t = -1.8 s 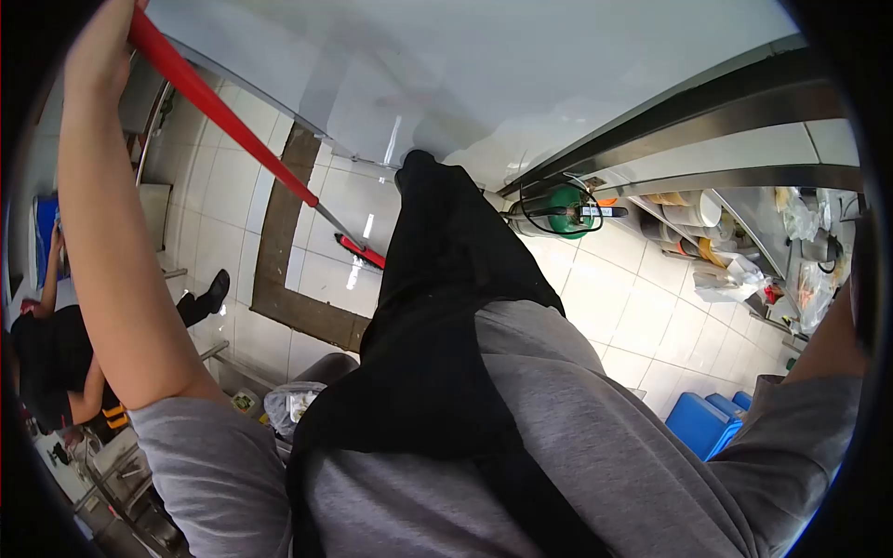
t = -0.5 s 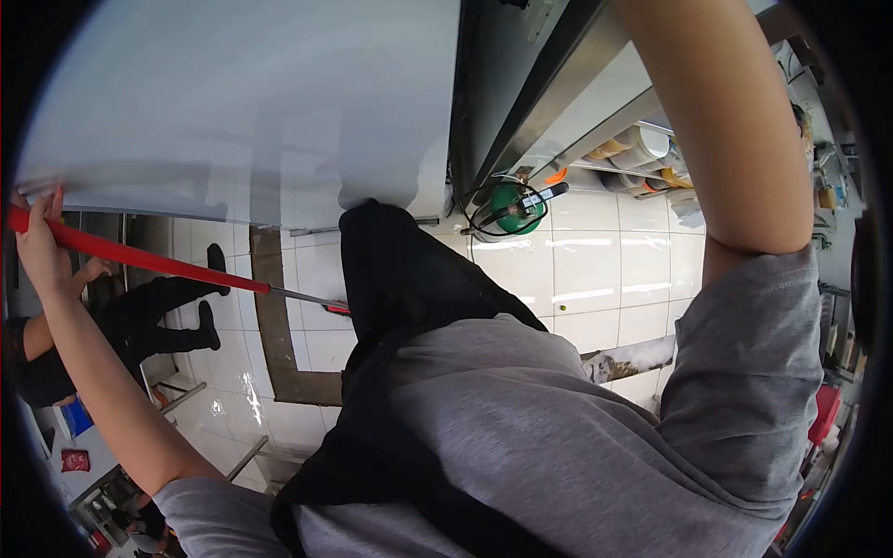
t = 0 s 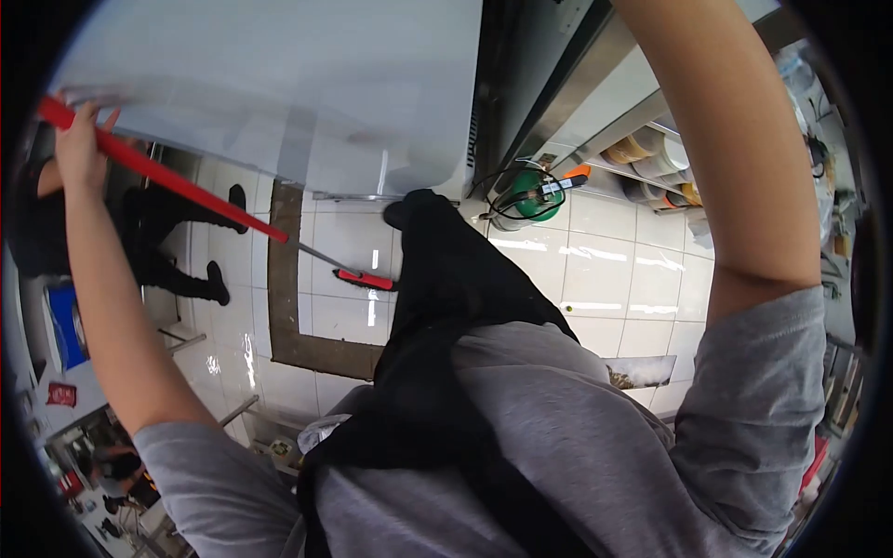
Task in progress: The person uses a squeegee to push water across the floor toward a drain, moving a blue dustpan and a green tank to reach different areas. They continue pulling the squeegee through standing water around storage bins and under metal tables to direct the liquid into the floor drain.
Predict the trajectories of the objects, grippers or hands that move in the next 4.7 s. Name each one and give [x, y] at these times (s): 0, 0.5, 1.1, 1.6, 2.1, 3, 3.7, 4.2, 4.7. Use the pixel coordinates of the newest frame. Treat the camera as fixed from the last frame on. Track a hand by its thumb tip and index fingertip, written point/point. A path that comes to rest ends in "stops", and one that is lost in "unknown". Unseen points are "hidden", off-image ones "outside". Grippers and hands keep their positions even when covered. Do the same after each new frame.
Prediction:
red long-handled floor squeegee: hidden hidden [643, 440] [575, 446] [344, 444] hidden hidden [376, 509] outside
blue long-handled dustpan: hidden hidden hidden hidden hidden [481, 419] [481, 419] [497, 419] [502, 425]

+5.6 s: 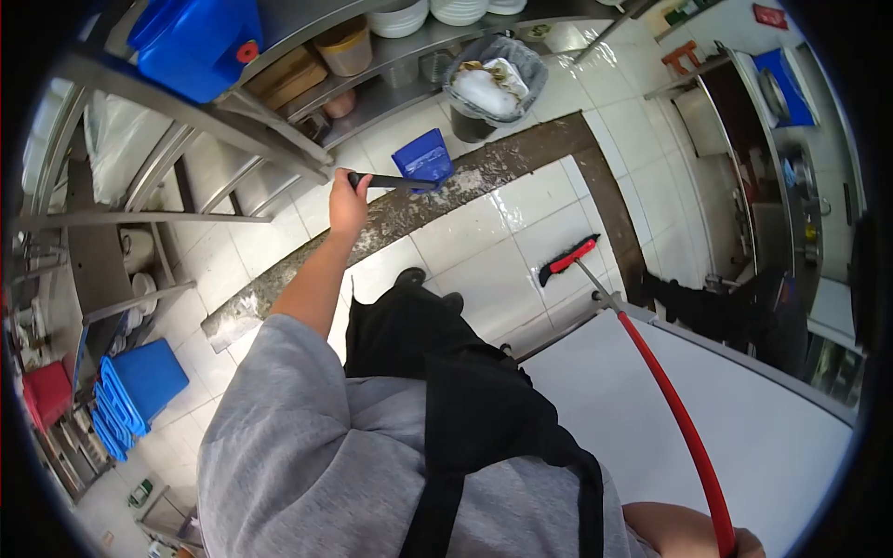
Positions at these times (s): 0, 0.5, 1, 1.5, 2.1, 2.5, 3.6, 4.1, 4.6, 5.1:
red long-handled floor squeegee: [653, 363] [630, 345] [634, 451] [481, 509] [508, 511] [628, 518] outside [531, 540] [548, 498] [564, 451]
blue long-handled dustpan: [421, 160] [356, 171] [358, 194] stops
left hand: [369, 172]/[352, 173] [335, 183]/[331, 172] [320, 186]/[322, 184] [309, 191]/[314, 178] [469, 337]/[491, 329] [562, 495]/[566, 480] [467, 492]/[471, 492] [488, 444]/[493, 448] unknown

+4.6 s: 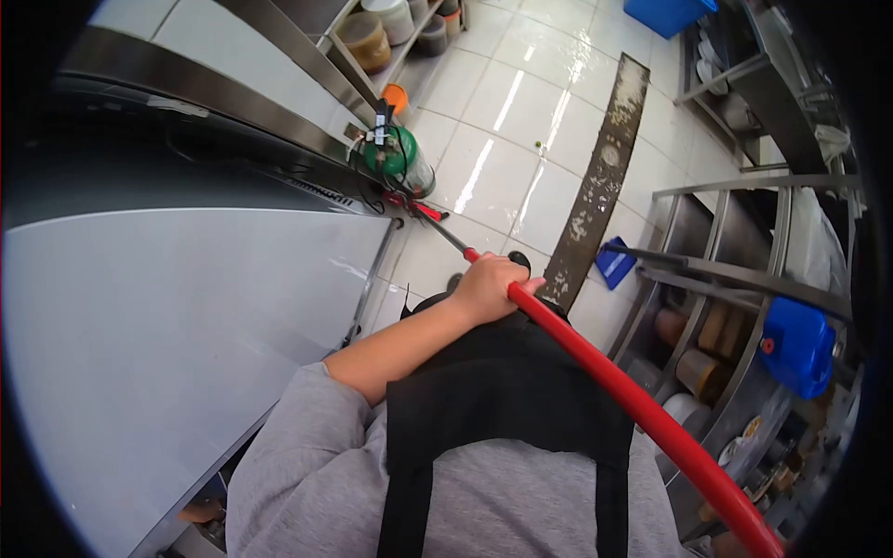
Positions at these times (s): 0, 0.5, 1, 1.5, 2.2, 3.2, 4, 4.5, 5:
red long-handled floor squeegee: [540, 239] [542, 297] [528, 274] [497, 270] [448, 247] [404, 229] [448, 263] [490, 261] [497, 274]

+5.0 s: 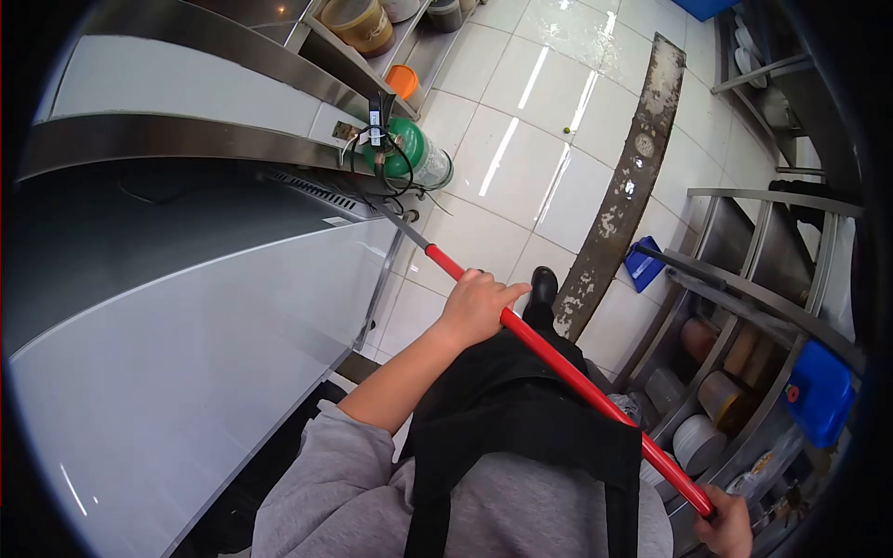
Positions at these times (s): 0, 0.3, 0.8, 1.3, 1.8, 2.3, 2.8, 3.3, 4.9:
red long-handled floor squeegee: [513, 324] [490, 315] [420, 266] [399, 238] [389, 249] [397, 272] [458, 303] [515, 296] [526, 275]
black looped tank hose: [380, 170] [380, 170] [380, 170] [380, 170] [380, 170] [363, 212] [410, 209] [410, 209] [426, 217]
left hand: [511, 297]/[523, 286] [488, 291]/[502, 280] [411, 244]/[419, 234] [381, 214]/[389, 207] [369, 216]/[378, 205] [392, 245]/[388, 233] [450, 286]/[439, 275] [492, 280]/[486, 271] [426, 230]/[418, 228]
right hand: [698, 517]/[699, 489] [676, 490]/[677, 465] [613, 426]/[611, 399] [592, 383]/[589, 359] [593, 408]/[592, 380] [600, 441]/[602, 416] [648, 498]/[654, 477] [723, 476]/[727, 456] [710, 415]/[708, 398]

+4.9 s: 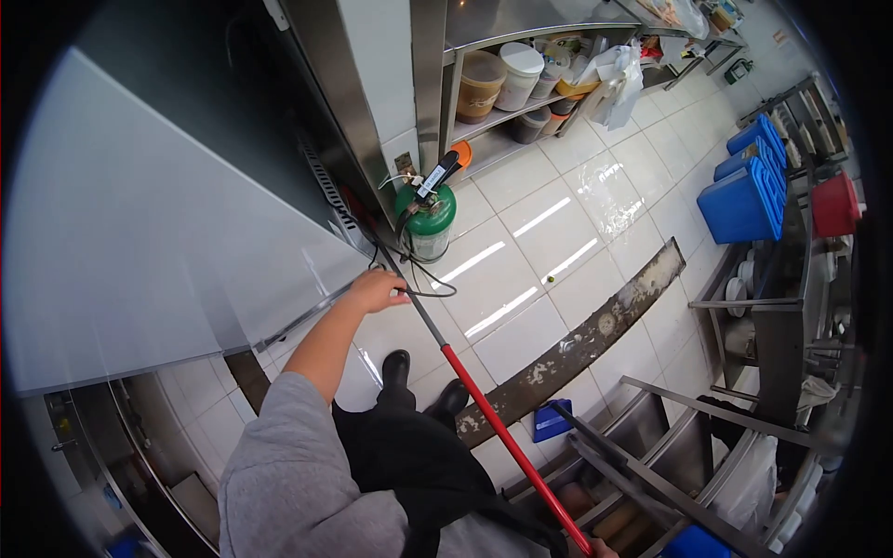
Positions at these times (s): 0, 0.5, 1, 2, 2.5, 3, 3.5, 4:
red long-handled floor squeegee: [467, 381] [494, 409] [527, 441] [562, 444] [556, 420] [581, 481] [562, 476] [555, 456]
black looped tank hose: [416, 283] [426, 243] [438, 198] [414, 222] stops

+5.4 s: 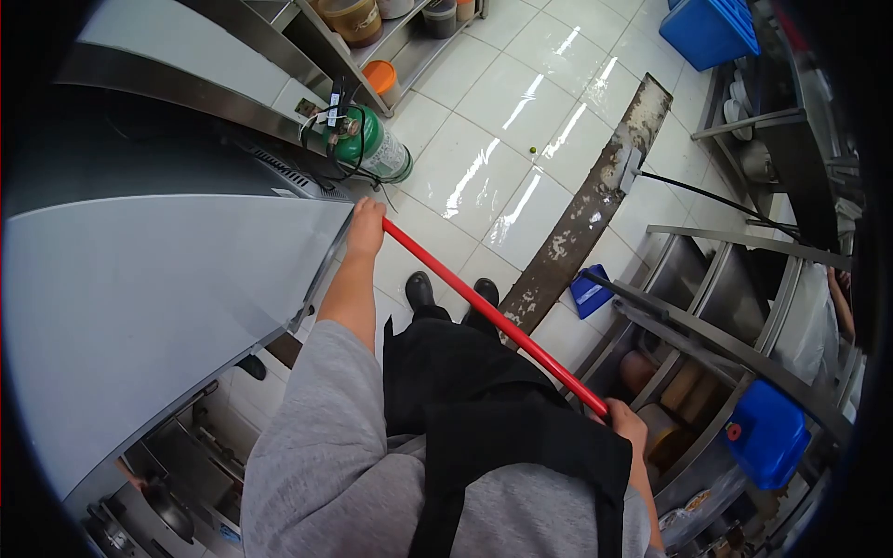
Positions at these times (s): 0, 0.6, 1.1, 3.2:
red long-handled floor squeegee: [419, 251] [468, 291] [504, 300] [502, 377]
left hand: [387, 214]/[383, 213] [464, 274]/[450, 274] [504, 286]/[486, 282] [521, 363]/[503, 360]
right hand: [596, 413]/[609, 402] [646, 462]/[666, 443] [681, 488]/[703, 468] unknown

